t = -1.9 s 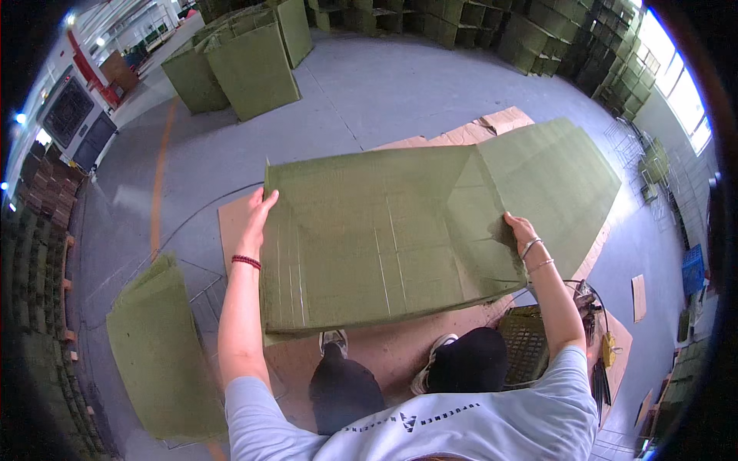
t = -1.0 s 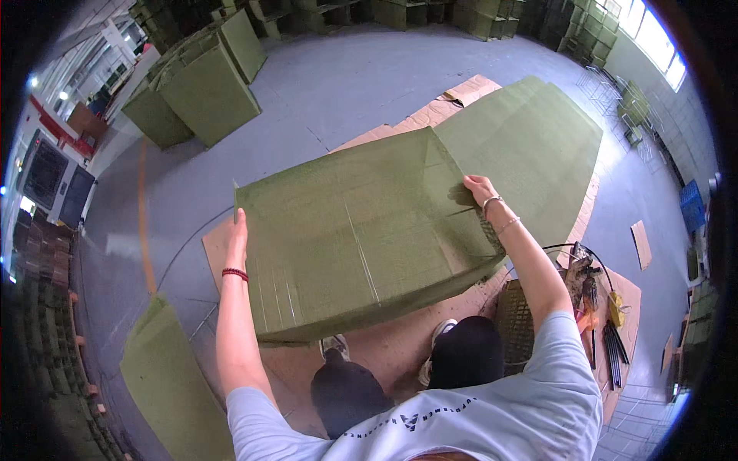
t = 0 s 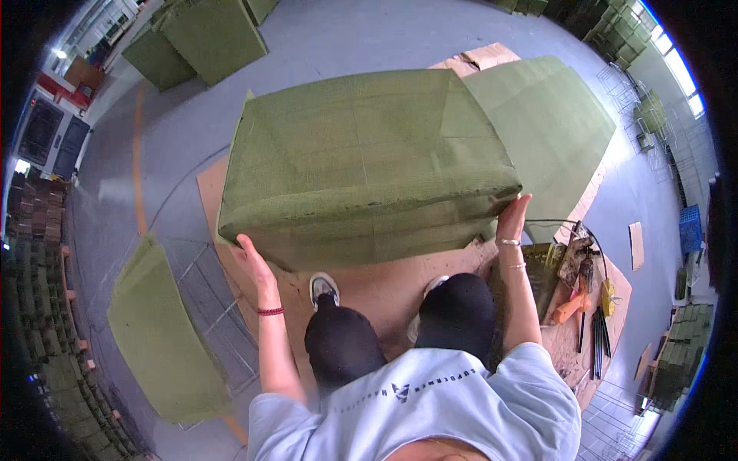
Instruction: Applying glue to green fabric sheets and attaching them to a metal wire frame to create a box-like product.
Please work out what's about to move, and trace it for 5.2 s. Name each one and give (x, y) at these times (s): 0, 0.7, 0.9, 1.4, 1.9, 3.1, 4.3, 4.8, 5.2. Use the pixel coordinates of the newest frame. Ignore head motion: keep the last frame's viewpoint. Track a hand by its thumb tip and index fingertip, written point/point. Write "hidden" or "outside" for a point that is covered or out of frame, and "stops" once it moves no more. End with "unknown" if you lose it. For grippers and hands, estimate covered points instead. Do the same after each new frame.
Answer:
orange hot glue gun: (579, 295) (579, 295) (579, 295) (579, 295) (584, 294) (438, 244) (416, 265) (420, 260) (484, 252)
left hand: (237, 235)/(233, 226) (249, 252)/(240, 243) (247, 247)/(238, 237) (356, 257)/(343, 215) (356, 251)/(355, 222) (352, 272)/(360, 261) (355, 270)/(362, 257) (353, 267)/(359, 253) (364, 263)/(364, 246)
right hand: (521, 193)/(505, 182) (495, 216)/(491, 213) (485, 222)/(480, 220) (590, 293)/(589, 294) (565, 281)/(568, 295) (446, 251)/(456, 226) (447, 276)/(438, 258) (448, 272)/(434, 244) (501, 265)/(492, 229)

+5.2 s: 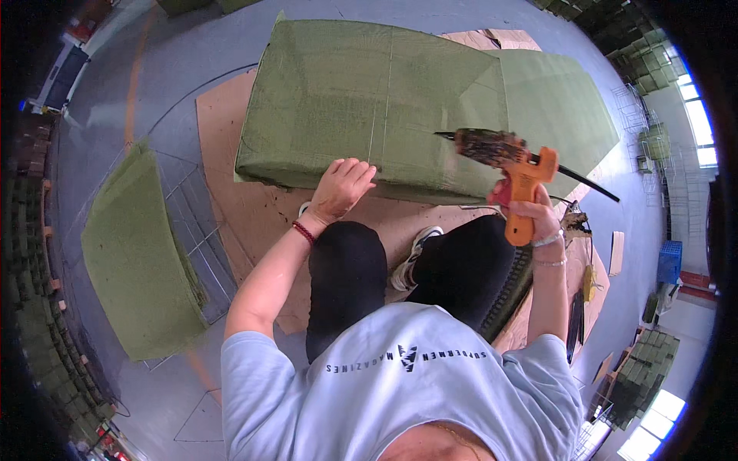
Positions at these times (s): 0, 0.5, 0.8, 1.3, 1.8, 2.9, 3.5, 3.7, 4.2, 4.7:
orange hot glue gun: (519, 165) (599, 253) (581, 224) (573, 257) (557, 255) (567, 268) (566, 258) (558, 256) (617, 270) (472, 194)
left hand: (370, 188)/(374, 169) (353, 182)/(356, 161) (351, 185)/(351, 163) (348, 184)/(351, 163) (352, 187)/(356, 164) (359, 187)/(363, 163) (345, 185)/(347, 163) (345, 185)/(347, 163) (356, 190)/(359, 166) (360, 191)/(364, 166)
right hand: (512, 205)/(505, 173) (591, 266)/(585, 253) (589, 233)/(578, 223) (574, 257)/(569, 251) (557, 255)/(548, 259) (387, 209)/(391, 170) (554, 251)/(562, 268) (535, 247)/(544, 261) (597, 276)/(595, 259) (455, 232)/(442, 219)

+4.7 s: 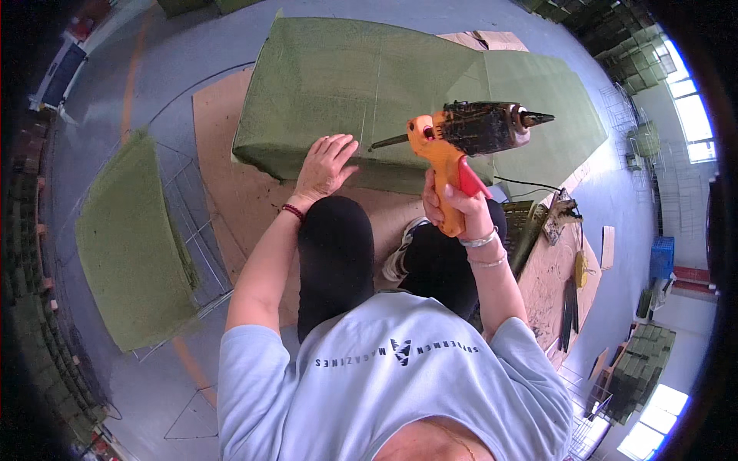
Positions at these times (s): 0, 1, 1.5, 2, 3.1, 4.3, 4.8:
orange hot glue gun: (455, 138) (434, 130) (436, 131) (436, 127) (430, 126) (616, 247) (556, 243)
right hand: (443, 188)/(430, 180) (428, 185)/(421, 179) (429, 190)/(419, 180) (429, 185)/(422, 178) (426, 184)/(420, 178) (590, 250)/(594, 257) (542, 232)/(549, 255)

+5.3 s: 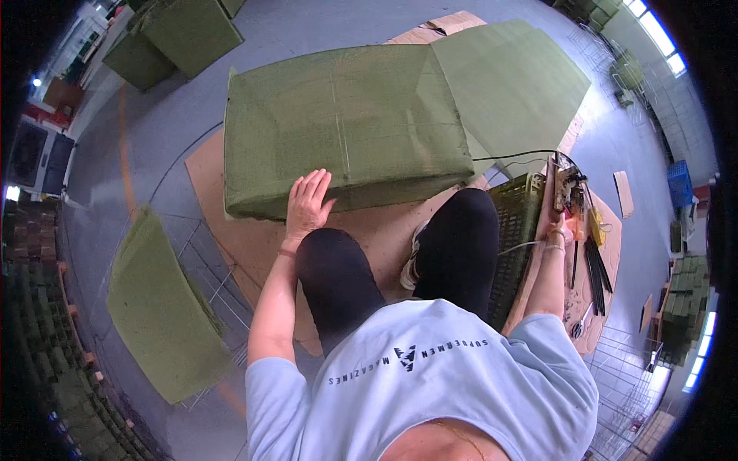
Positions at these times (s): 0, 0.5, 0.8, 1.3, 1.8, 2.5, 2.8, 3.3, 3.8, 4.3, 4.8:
left hand: (332, 201)/(328, 173) (334, 203)/(331, 174) (333, 201)/(331, 173) (334, 199)/(332, 173) (336, 201)/(332, 174) (339, 203)/(332, 174) (338, 201)/(333, 178) (338, 199)/(332, 174) (237, 118)/(222, 118) (248, 136)/(250, 140) (224, 112)/(229, 111)
right hand: (561, 209)/(556, 221) (414, 191)/(427, 150) (369, 213)/(365, 169) (346, 207)/(353, 156) (344, 160)/(360, 113) (318, 165)/(318, 127) (319, 200)/(322, 151) (328, 204)/(333, 149) (334, 207)/(335, 159) stops

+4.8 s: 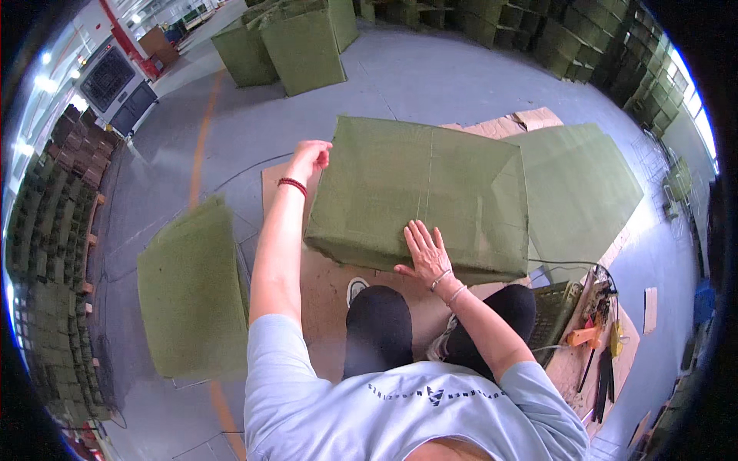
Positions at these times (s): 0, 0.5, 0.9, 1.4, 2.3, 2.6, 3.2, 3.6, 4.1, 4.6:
black-handled scissors: (577, 425) (577, 425) (577, 425) (569, 431) (390, 148) (365, 134) (358, 116) (358, 183) (344, 187) (368, 162)
left hand: (326, 145)/(331, 146) (313, 160)/(316, 159) (301, 155)/(305, 151) (306, 153)/(309, 154) (320, 122)/(325, 123) (325, 121)/(331, 121) (319, 136)/(326, 135) (290, 163)/(298, 161) (316, 162)/(324, 162) (261, 186)/(273, 184)
right hand: (395, 269)/(409, 228) (556, 320)/(570, 312) (570, 425)/(575, 429) (578, 402)/(583, 403) (384, 154)/(389, 140) (370, 146)/(371, 130) (367, 125)/(368, 120) (365, 205)/(373, 184) (351, 202)/(359, 186) (377, 176)/(386, 170)

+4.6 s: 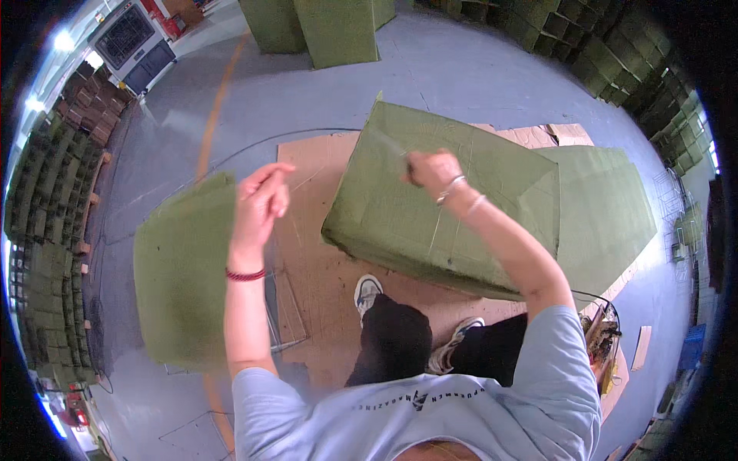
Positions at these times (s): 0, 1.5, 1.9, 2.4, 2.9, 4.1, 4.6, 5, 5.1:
black-handled scissors: (401, 157) hidden (596, 457) (566, 454) stops
left hand: (276, 172)/(292, 172) (611, 343)/(608, 345) (572, 252)/(565, 267) (213, 75)/(222, 67) (61, 304)/(60, 293) (324, 381)/(318, 379) (440, 270)/(437, 228) stops
right hand: (409, 173)/(418, 168) (651, 384)/(643, 358) (576, 440)/(576, 440) (550, 447)/(552, 445) (575, 431)/(574, 432) (625, 375)/(630, 370) (489, 276)/(505, 240) (533, 247)/(558, 228) (539, 240)/(549, 231)

